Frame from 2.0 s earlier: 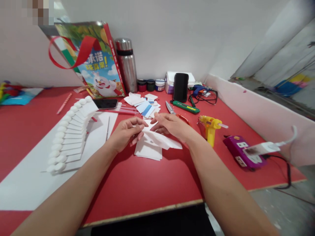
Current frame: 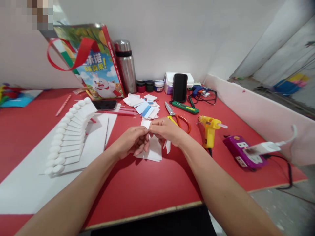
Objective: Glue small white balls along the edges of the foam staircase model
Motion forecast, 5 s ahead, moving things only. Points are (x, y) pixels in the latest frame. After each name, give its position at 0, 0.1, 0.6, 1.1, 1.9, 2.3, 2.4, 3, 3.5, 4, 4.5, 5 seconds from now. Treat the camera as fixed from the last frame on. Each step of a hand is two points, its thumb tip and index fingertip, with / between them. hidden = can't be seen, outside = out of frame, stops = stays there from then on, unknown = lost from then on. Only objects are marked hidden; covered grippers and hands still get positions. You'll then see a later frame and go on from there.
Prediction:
left hand: (149, 130)/(148, 139) (149, 131)/(147, 139) (148, 133)/(147, 139) (146, 129)/(144, 136) (147, 130)/(147, 135) (145, 129)/(143, 135) (144, 130)/(143, 135) (146, 129)/(151, 129) (145, 127)/(150, 128) (146, 126)/(147, 131) (146, 126)/(145, 133) (143, 127)/(144, 134)
right hand: (150, 131)/(153, 135) (149, 131)/(152, 135) (150, 129)/(152, 134) (149, 131)/(149, 136) (151, 127)/(151, 132) (150, 128)/(150, 133) (149, 128)/(152, 134) (148, 126)/(149, 135) (147, 122)/(144, 133) (147, 124)/(150, 127) (146, 127)/(151, 128) (145, 128)/(148, 128)

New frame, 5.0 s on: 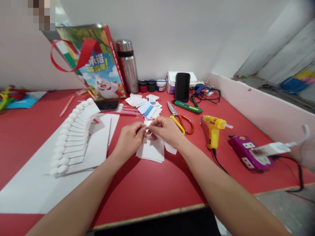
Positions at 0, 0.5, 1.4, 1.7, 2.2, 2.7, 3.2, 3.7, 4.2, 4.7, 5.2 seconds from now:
white tissue paper strip: (164, 142) (165, 142) (161, 145) (162, 144) (161, 142) (157, 144) (158, 142) (160, 138) (158, 138) stops
left hand: (146, 128)/(146, 135) (146, 128)/(147, 135) (145, 127)/(147, 131) (146, 128)/(149, 128) (147, 126)/(150, 126) (147, 127)/(149, 124) (149, 126)/(153, 125) (146, 123)/(147, 122) (147, 124)/(147, 124) stops
right hand: (148, 129)/(151, 128) (149, 129)/(152, 129) (148, 128)/(150, 129) (147, 126)/(149, 127) (147, 124)/(151, 126) (147, 124)/(150, 126) (149, 124)/(149, 126) (146, 121)/(151, 123) (147, 125)/(150, 126) (146, 123)/(151, 125) (149, 126)/(152, 128)

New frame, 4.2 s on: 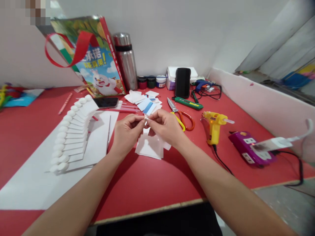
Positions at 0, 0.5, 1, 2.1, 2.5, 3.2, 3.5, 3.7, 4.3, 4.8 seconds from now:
right hand: (148, 121)/(151, 123) (146, 119)/(151, 122) (149, 123)/(152, 125) (154, 111)/(152, 119) (146, 119)/(152, 121) (145, 119)/(151, 123) (147, 119)/(152, 123) (146, 121)/(151, 124) (145, 118)/(151, 123) (148, 121)/(149, 125)

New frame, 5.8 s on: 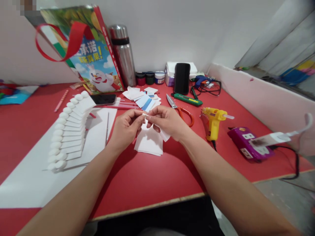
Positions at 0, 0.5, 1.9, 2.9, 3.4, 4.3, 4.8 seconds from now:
white tissue paper strip: (158, 129) (159, 129) (151, 123) (159, 130) (155, 126) (159, 128) (153, 118)
right hand: (142, 117)/(150, 118) (146, 117)/(149, 120) (145, 116)/(149, 122) (146, 115)/(151, 119) (147, 116)/(152, 119) (147, 110)/(151, 117) (147, 116)/(153, 119)

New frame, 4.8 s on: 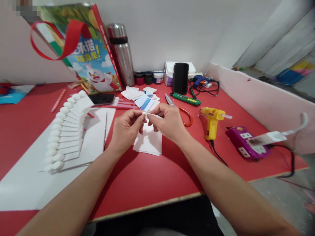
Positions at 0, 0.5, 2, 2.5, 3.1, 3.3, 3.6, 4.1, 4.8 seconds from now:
right hand: (146, 115)/(151, 118) (143, 112)/(150, 116) (144, 114)/(149, 119) (150, 120)/(148, 123) (147, 115)/(153, 125) (147, 114)/(153, 125) (147, 118)/(151, 127) (148, 117)/(159, 126) (146, 117)/(152, 126)

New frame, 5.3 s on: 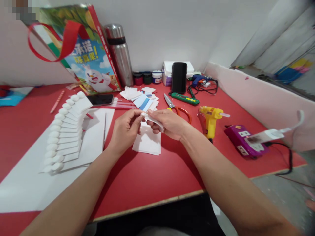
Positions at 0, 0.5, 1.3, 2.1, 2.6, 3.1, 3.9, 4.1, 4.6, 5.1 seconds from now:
white tissue paper strip: (152, 120) (144, 114) (145, 117) (144, 113) (144, 115) (148, 122) (144, 116) (143, 115) (142, 114) (145, 115)
right hand: (145, 110)/(148, 120) (146, 116)/(149, 125) (147, 117)/(147, 124) (145, 115)/(150, 127) (147, 118)/(149, 126) (144, 114)/(146, 124) (143, 117)/(143, 121) (144, 116)/(146, 123) (143, 117)/(147, 126) (146, 117)/(149, 125)

